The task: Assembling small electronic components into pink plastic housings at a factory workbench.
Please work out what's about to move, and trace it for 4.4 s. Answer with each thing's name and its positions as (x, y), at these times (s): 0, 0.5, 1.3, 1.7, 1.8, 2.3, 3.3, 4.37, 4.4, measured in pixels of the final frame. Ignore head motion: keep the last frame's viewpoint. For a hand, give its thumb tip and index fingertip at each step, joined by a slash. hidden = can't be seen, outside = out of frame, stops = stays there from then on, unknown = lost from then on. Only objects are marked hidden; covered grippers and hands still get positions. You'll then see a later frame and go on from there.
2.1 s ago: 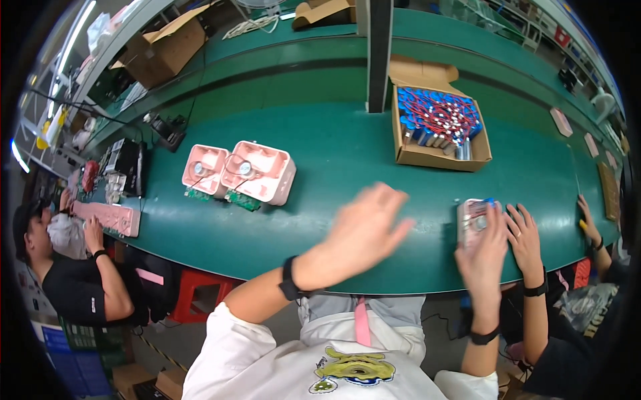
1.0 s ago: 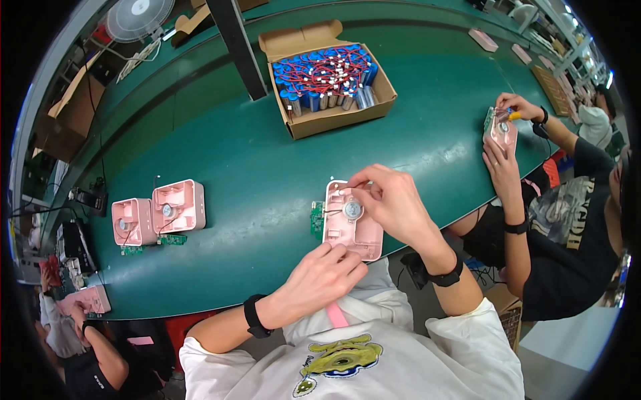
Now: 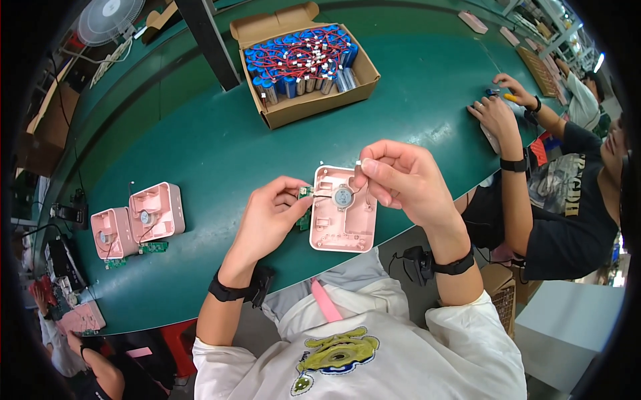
pink housing with speaker and circuit board: (344, 209) (334, 209) (319, 214) (313, 213) (311, 214) (316, 213) (309, 213) (324, 215) (322, 214)
left hand: (309, 202)/(306, 190) (308, 205)/(306, 195) (304, 207)/(302, 197) (301, 209)/(299, 199) (301, 209)/(299, 199) (301, 207)/(297, 198) stops
right hand: (365, 162)/(357, 164) (354, 160)/(351, 160) (347, 181)/(345, 175) (342, 181)/(341, 178) (338, 184)/(338, 180) (314, 199)/(317, 196) (315, 202)/(316, 199) (325, 77)/(333, 70) (328, 75)/(336, 71)

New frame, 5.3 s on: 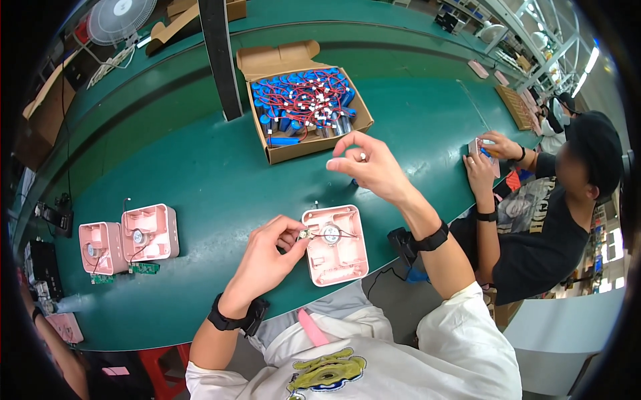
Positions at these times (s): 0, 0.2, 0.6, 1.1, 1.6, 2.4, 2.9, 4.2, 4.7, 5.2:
pink housing with speaker and circuit board: (335, 245) (336, 245) (337, 247) (338, 248) (338, 251) (329, 269) (323, 271) (322, 257) (323, 253) (324, 252)
blue battery with wire lead: (356, 181) (356, 191) (354, 199) (352, 208) (348, 207) (340, 206) (336, 204) (349, 187) (339, 210) (332, 213)
left hand: (305, 242)/(301, 232) (304, 243)/(299, 233) (302, 245)/(297, 234) (301, 244)/(296, 234) (299, 238)/(292, 235) (297, 241)/(297, 236) (302, 240)/(299, 234) (325, 222)/(328, 212) (311, 228)/(309, 217) (300, 259)/(287, 235)
right hand: (329, 163)/(336, 159) (320, 176)/(327, 170) (314, 198)/(307, 190) (321, 200)/(320, 201) (313, 231)/(314, 224) (319, 246)/(319, 241) (328, 247)/(321, 239) (339, 219)/(341, 214) (356, 210)/(346, 202) (334, 233)/(325, 211)

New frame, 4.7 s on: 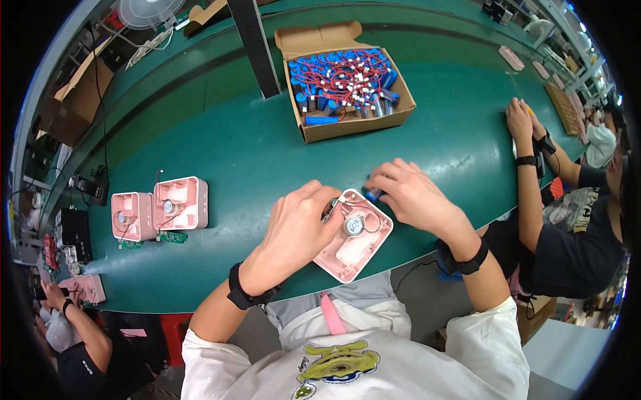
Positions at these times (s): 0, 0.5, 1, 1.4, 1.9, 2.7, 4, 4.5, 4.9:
pink housing with speaker and circuit board: (353, 236) (354, 236) (436, 194) (465, 149) (465, 149) (465, 149) hidden hidden hidden
pink housing with speaker and circuit board: (180, 204) (180, 204) (180, 204) (180, 204) (301, 199) (385, 205) (371, 215) (376, 209) (379, 212)
pink housing with speaker and circuit board: (129, 216) (129, 216) (129, 216) (134, 228) (187, 188) (236, 169) stops
pink housing with speaker and circuit board: hidden hidden hidden (147, 235) (209, 201) (264, 184) stops
blue battery with wire lead: (374, 194) (366, 196) (440, 162) (460, 125) (460, 125) (460, 125) hidden hidden hidden
left hand: (337, 207)/(336, 196) (322, 238)/(313, 212) (222, 260)/(202, 226) (112, 232)/(118, 222) (158, 189)/(163, 181) (350, 211)/(345, 182) (357, 198)/(350, 186) (363, 199)/(358, 186) (355, 199)/(348, 188)
right hand: (386, 194)/(377, 185) (361, 215)/(353, 191) (416, 212)/(418, 172) (292, 231)/(255, 162) (309, 245)/(304, 188) (440, 171)/(433, 155) (369, 192)/(372, 187) (372, 192)/(373, 189) (417, 128)/(418, 122)

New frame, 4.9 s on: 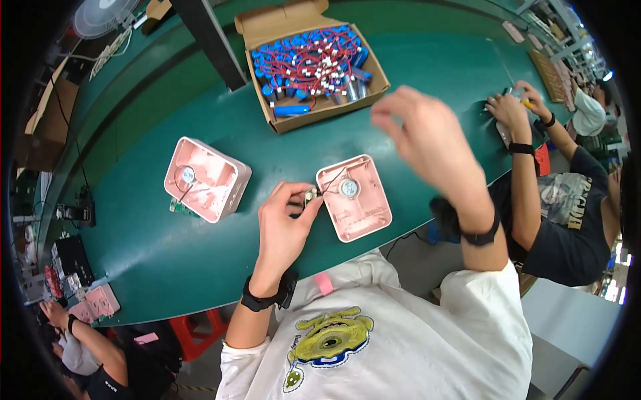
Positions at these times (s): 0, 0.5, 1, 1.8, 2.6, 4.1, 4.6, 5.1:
pink housing with speaker and circuit board: (354, 198) (358, 198) (357, 199) (359, 200) (354, 202) (430, 134) stops
pink housing with speaker and circuit board: (202, 179) (202, 179) (202, 179) (202, 179) (202, 179) (204, 182) (333, 212) (333, 208)
blue battery with wire lead: hidden (376, 78) (376, 161) hidden (360, 169) (432, 107) stops
left hand: (319, 201)/(312, 190) (324, 211)/(315, 196) (327, 200)/(319, 188) (330, 201)/(324, 190) (332, 204)/(329, 189) (215, 251)/(214, 240) (314, 274)/(314, 269) (307, 239)/(301, 224)
right hand: (380, 125)/(381, 117) (371, 51)/(368, 53) (377, 89)/(371, 87) (353, 173)/(358, 168) (345, 199)/(347, 198) (389, 205)/(384, 166) (323, 210)/(310, 196) (342, 181)/(338, 176)

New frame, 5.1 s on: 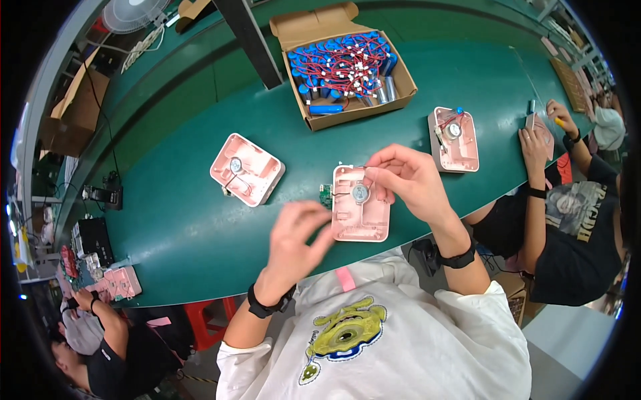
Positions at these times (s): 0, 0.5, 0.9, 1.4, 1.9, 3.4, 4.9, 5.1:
pink housing with speaker and circuit board: (362, 204) (368, 201) (373, 191) (364, 192) (363, 195) hidden (365, 199) (367, 199)
left hand: (337, 227)/(333, 213) (336, 197)/(330, 189) (342, 188)/(337, 182) (332, 187)/(329, 180) (333, 188)/(330, 180) unknown
right hand: (373, 174)/(369, 170) (380, 163)/(378, 158) (390, 152)/(384, 148) (363, 154)/(360, 152) (347, 185)/(348, 181) (357, 94)/(366, 87) (340, 130)/(330, 137) (343, 140)/(336, 145)

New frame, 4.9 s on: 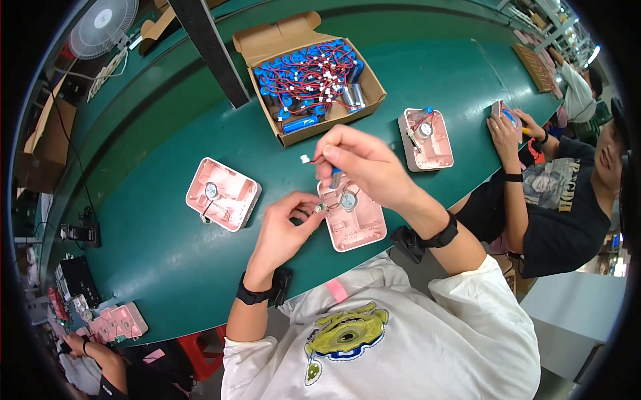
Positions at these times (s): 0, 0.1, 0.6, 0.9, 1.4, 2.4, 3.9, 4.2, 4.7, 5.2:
pink housing with speaker and circuit board: (352, 213) (353, 213) (346, 216) (345, 218) (344, 215) (337, 218) (336, 219) (336, 219) (333, 219) (351, 214)
blue battery with wire lead: (335, 178) (340, 176) hidden hidden hidden (325, 194) (326, 198) (325, 197) (324, 195) hidden
right hand: (328, 151)/(318, 158) (330, 159)/(323, 165) (323, 196)/(321, 190) (324, 196)/(319, 189) (328, 186)/(321, 183) (325, 212)/(328, 211) (328, 212)/(329, 208) (328, 210)/(331, 208) (324, 211)/(324, 208) (338, 202)/(338, 192)

